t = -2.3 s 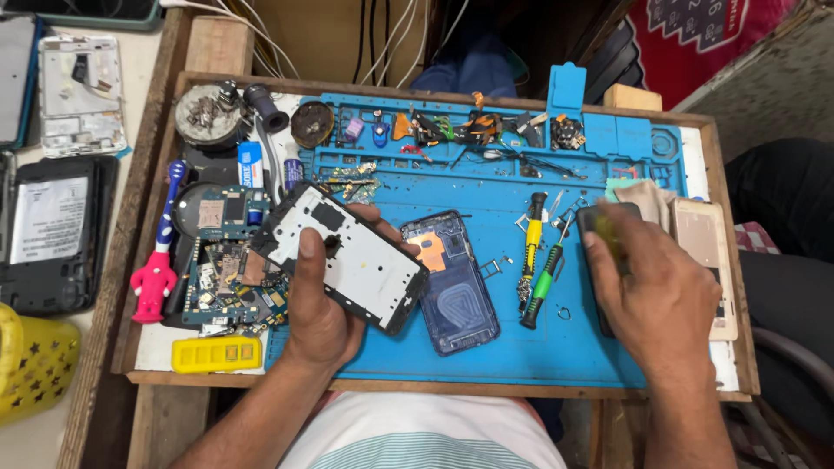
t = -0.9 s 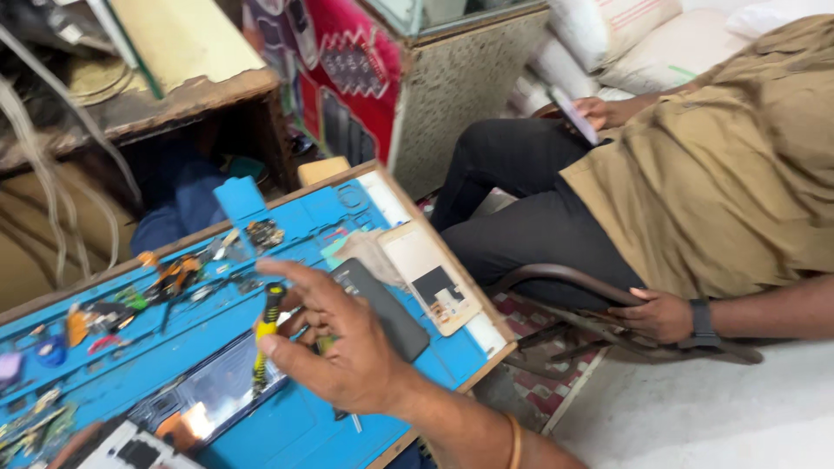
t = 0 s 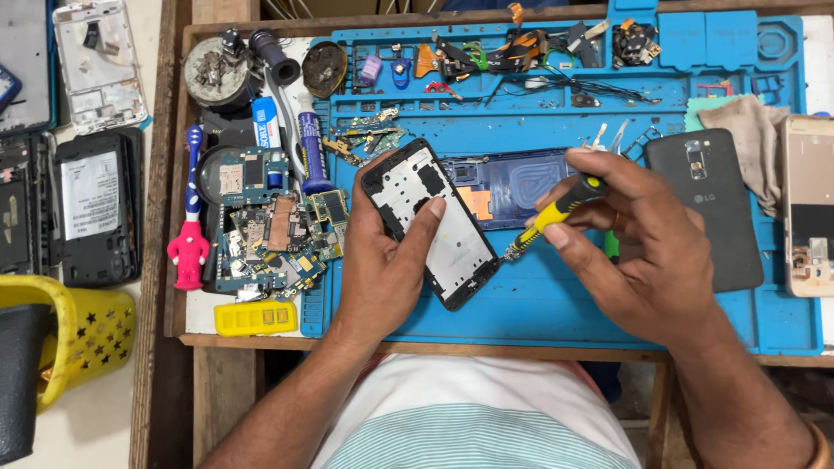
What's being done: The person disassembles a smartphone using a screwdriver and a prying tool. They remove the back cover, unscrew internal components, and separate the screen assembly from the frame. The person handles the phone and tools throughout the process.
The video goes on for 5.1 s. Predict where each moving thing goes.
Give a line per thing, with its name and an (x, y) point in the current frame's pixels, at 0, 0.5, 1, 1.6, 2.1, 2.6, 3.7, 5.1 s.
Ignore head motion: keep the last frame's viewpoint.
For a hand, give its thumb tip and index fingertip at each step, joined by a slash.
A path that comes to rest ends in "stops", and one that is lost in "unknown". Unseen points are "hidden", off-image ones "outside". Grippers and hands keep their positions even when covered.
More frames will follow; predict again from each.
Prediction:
black phone midframe with silver plate: (431, 224) (434, 225) (428, 229) (432, 242) (430, 210) (428, 185) (461, 261) (461, 261)
yellow and black screwdriver: (550, 216) (546, 218) (528, 247) (644, 173) (618, 178) (618, 181) (678, 178) outside
left hand: (436, 206)/(407, 161) (435, 208)/(408, 164) (435, 210)/(406, 164) (458, 257)/(427, 176) unknown
right hand: (558, 230)/(580, 155) (549, 235)/(568, 157) (517, 266)/(538, 205) (627, 189)/(689, 87) (599, 212)/(653, 104) (608, 204)/(662, 112) (653, 183)/(755, 103) outside

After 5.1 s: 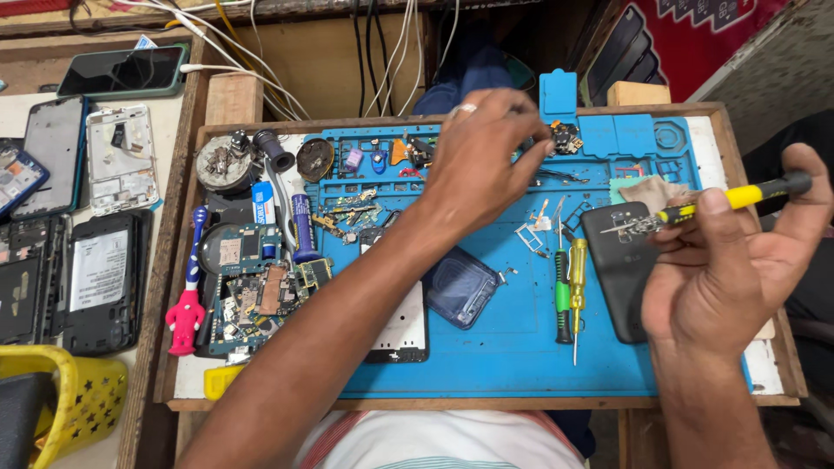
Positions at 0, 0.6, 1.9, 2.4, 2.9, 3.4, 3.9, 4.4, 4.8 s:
black phone midframe with silver plate: (401, 319) (401, 319) (361, 311) (356, 315) (363, 313) (363, 314) (365, 314) (367, 312) (373, 309)
yellow and black screwdriver: (730, 199) (684, 192) (491, 303) (489, 305) (485, 309) (476, 322) (468, 328) (482, 318) (504, 300)
left hand: (547, 145)/(540, 137) (414, 191)/(398, 174) (371, 260)/(370, 244) (371, 263)/(370, 245) stops
right hand: (706, 201)/(783, 163) (649, 200)/(740, 148) (483, 318)/(508, 258) (480, 320)/(507, 262) (476, 324)/(497, 268) (467, 339)/(482, 283) (459, 351)/(470, 297) (470, 338)/(500, 279) (492, 318)/(532, 259)

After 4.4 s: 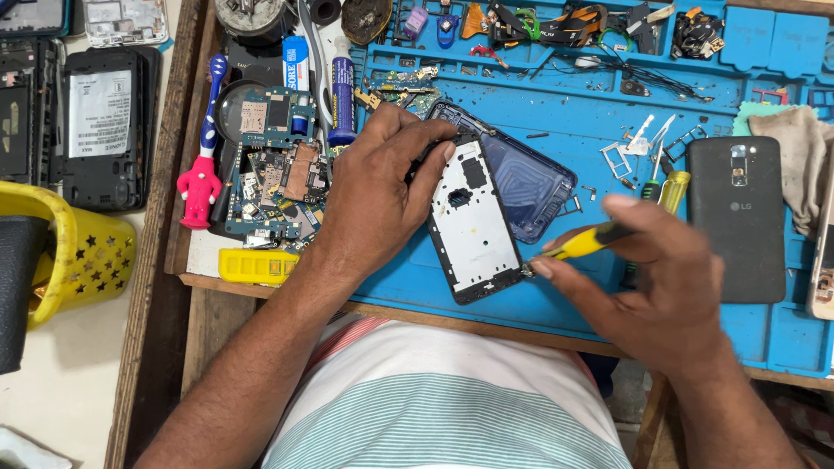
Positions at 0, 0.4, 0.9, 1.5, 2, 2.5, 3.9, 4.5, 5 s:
black phone midframe with silver plate: (470, 216) (478, 215) (508, 136) (475, 130) (455, 196) (452, 192) (451, 199) (448, 325) (442, 308)
yellow and black screwdriver: (582, 244) (621, 227) (763, 199) (755, 203) (654, 201) (642, 192) (593, 221) (624, 216) (561, 237)
left hand: (450, 150)/(449, 129) (453, 156)/(448, 126) (468, 228)/(487, 207) (419, 130)/(388, 121) (430, 160)/(417, 142) (428, 161)/(415, 127) (434, 163)/(420, 129) (383, 346)/(414, 354) (360, 342)/(418, 336)
right hand: (553, 263)/(631, 200) (587, 244)/(695, 181) (688, 205)/(703, 202) (681, 206)/(694, 200) (612, 218)/(735, 144) (602, 211)/(700, 157) (561, 228)/(653, 176) (596, 246)/(696, 158) (547, 268)/(592, 168)

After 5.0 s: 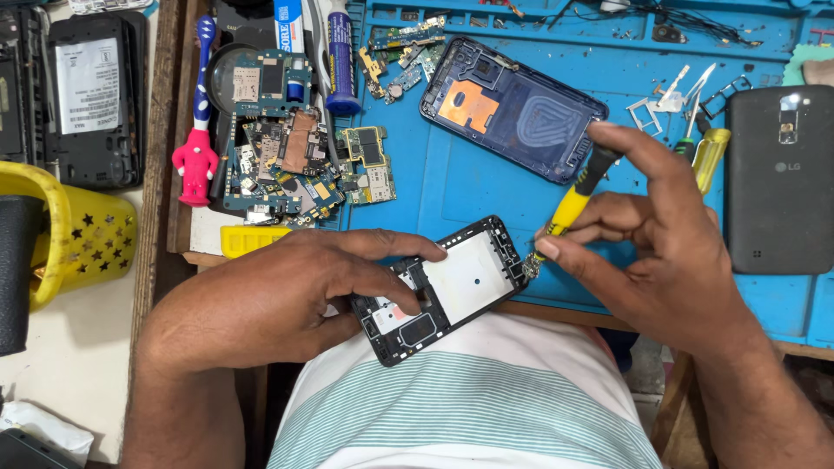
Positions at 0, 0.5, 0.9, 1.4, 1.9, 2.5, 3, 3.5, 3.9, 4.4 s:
black phone midframe with silver plate: (440, 289) (440, 286) (440, 286) (439, 286) (440, 286) (452, 146) (459, 176) (457, 174) (470, 184) (535, 259)
yellow and black screwdriver: (569, 208) (561, 189) (564, 186) (565, 185) (566, 198) (770, 143) (645, 200) (631, 206) (632, 205) (629, 197)
left hand: (356, 327)/(415, 320) (354, 322)/(413, 315) (356, 323)/(412, 313) (356, 324)/(412, 314) (357, 323)/(413, 312) (385, 145)/(395, 127) (379, 154)/(391, 141) (377, 149)/(390, 136) (403, 195)/(404, 181) (519, 310)/(498, 295)
right hand: (554, 243)/(604, 129) (548, 223)/(586, 116) (552, 217)/(585, 115) (553, 216)/(585, 115) (547, 224)/(603, 119) (725, 156)/(707, 161) (585, 197)/(595, 160) (582, 207)/(594, 194) (584, 193)/(608, 178) (599, 180)/(615, 168)

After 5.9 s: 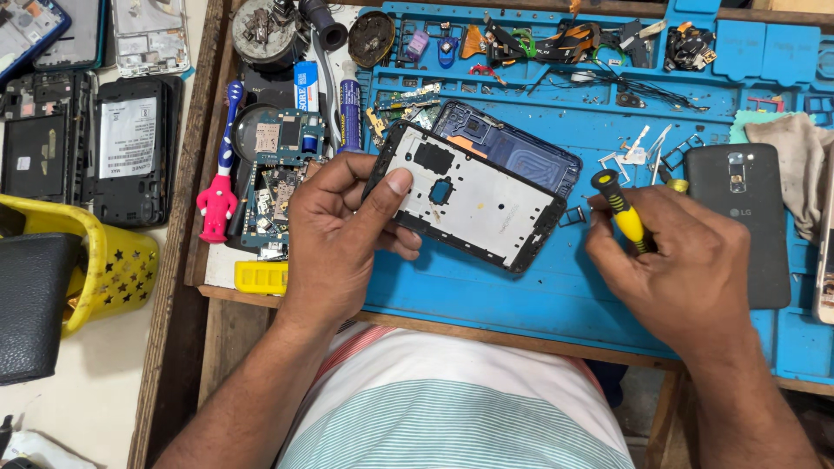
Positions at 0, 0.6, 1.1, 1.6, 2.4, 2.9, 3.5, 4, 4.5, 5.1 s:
black phone midframe with silver plate: (467, 198) (466, 202) (476, 188) (479, 200) (463, 209) (448, 193) (421, 173) (417, 189) (448, 208) (491, 244)
yellow and black screwdriver: (628, 223) (616, 237) (615, 236) (603, 244) (586, 252) (641, 220) (555, 279) (632, 214) (633, 222) (591, 251)
left hand: (400, 176)/(403, 185) (407, 182)/(410, 169) (385, 174)/(416, 178) (381, 170)/(423, 186) (398, 170)/(423, 165) (379, 162)/(403, 158) (343, 145)/(374, 145) (346, 144)/(372, 142) (389, 159)/(408, 154) (439, 195)/(455, 181)
right hand: (597, 219)/(614, 208) (560, 260)/(564, 216) (552, 268)/(563, 231) (546, 281)/(557, 245) (552, 275)/(566, 246) (598, 230)/(612, 198) (547, 296)/(548, 269) (616, 225)/(634, 198) (601, 221)/(624, 197) (552, 251)/(562, 220)

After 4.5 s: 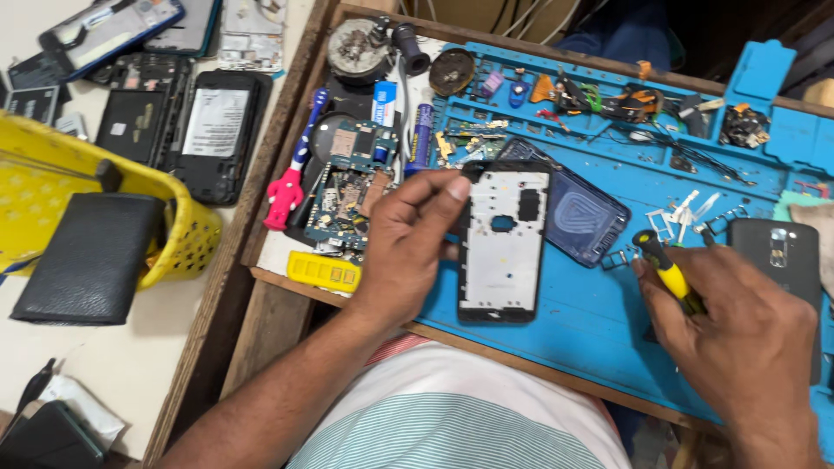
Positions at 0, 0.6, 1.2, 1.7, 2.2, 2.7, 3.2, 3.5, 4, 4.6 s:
black phone midframe with silver plate: (503, 241) (536, 280) (542, 293) (559, 307) (551, 302) (564, 279) (516, 269) (525, 283) (535, 288) (538, 294)
yellow and black screwdriver: (672, 279) (630, 301) (631, 298) (643, 283) (638, 284) (665, 314) (656, 306) (642, 301) (628, 297) (643, 293)
left hand: (458, 189)/(472, 188) (498, 227)/(511, 218) (511, 238)/(522, 233) (513, 239)/(532, 240) (512, 234)/(532, 244) (558, 332)/(532, 208) (479, 221)/(564, 241) (487, 226)/(567, 266) (498, 261)/(556, 283) (495, 278)/(561, 284)
right hand: (641, 274)/(665, 255) (593, 295)/(604, 268) (592, 298)/(601, 289) (610, 288)/(608, 289) (600, 293)/(602, 287) (604, 294)/(622, 286) (595, 291)/(613, 273) (585, 303)/(592, 292) (569, 304)/(589, 294) (588, 299)/(606, 288)

